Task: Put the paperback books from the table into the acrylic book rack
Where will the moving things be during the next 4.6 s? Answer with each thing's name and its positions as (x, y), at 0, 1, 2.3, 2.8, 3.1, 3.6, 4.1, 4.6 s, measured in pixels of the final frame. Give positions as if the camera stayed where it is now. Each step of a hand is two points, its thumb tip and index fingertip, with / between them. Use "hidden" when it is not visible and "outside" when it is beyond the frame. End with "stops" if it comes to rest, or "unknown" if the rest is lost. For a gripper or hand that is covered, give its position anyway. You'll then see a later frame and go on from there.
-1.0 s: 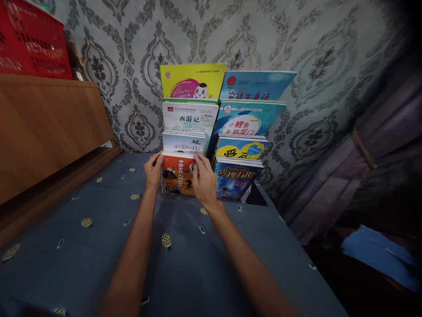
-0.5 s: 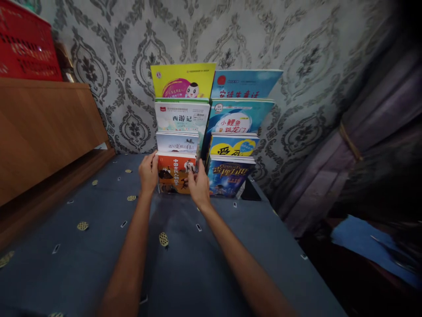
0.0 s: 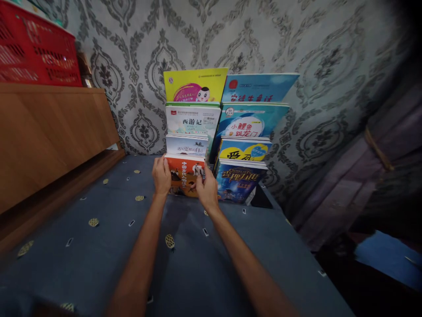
stack of paperbacks with orange cover: (184, 176) (182, 176) (187, 177) (191, 177) (195, 176) stops
left hand: (164, 158)/(168, 154) (166, 166)/(171, 167) (167, 167)/(168, 158) (159, 167)/(164, 163) (162, 168)/(166, 162) (167, 167)/(168, 158) stops
right hand: (199, 175)/(200, 160) (197, 185)/(199, 170) unknown

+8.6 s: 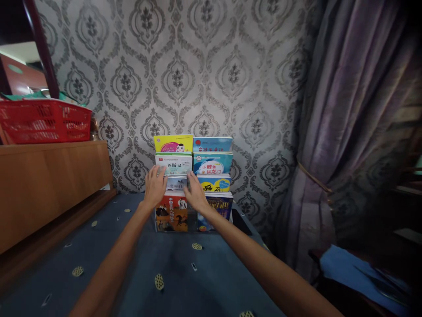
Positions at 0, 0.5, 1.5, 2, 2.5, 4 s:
left hand: (166, 176)/(166, 168) (173, 162)/(175, 152) (195, 190)/(198, 185) (188, 142)/(191, 136) (213, 283)/(220, 277) (155, 201)/(148, 194)
right hand: (184, 186)/(185, 172) (186, 176)/(186, 163) (216, 194)/(206, 189) (230, 214)/(219, 212) (250, 242)/(243, 236) (182, 219)/(188, 201)

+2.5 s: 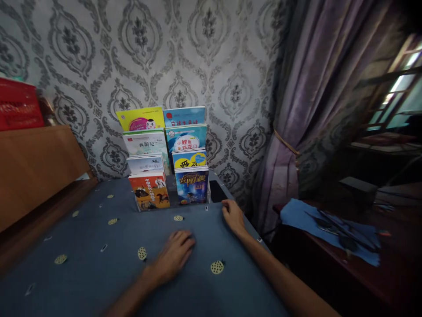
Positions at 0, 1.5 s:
left hand: (189, 245)/(196, 239) (129, 184)/(123, 179)
right hand: (225, 206)/(220, 202) (159, 197)/(165, 179)

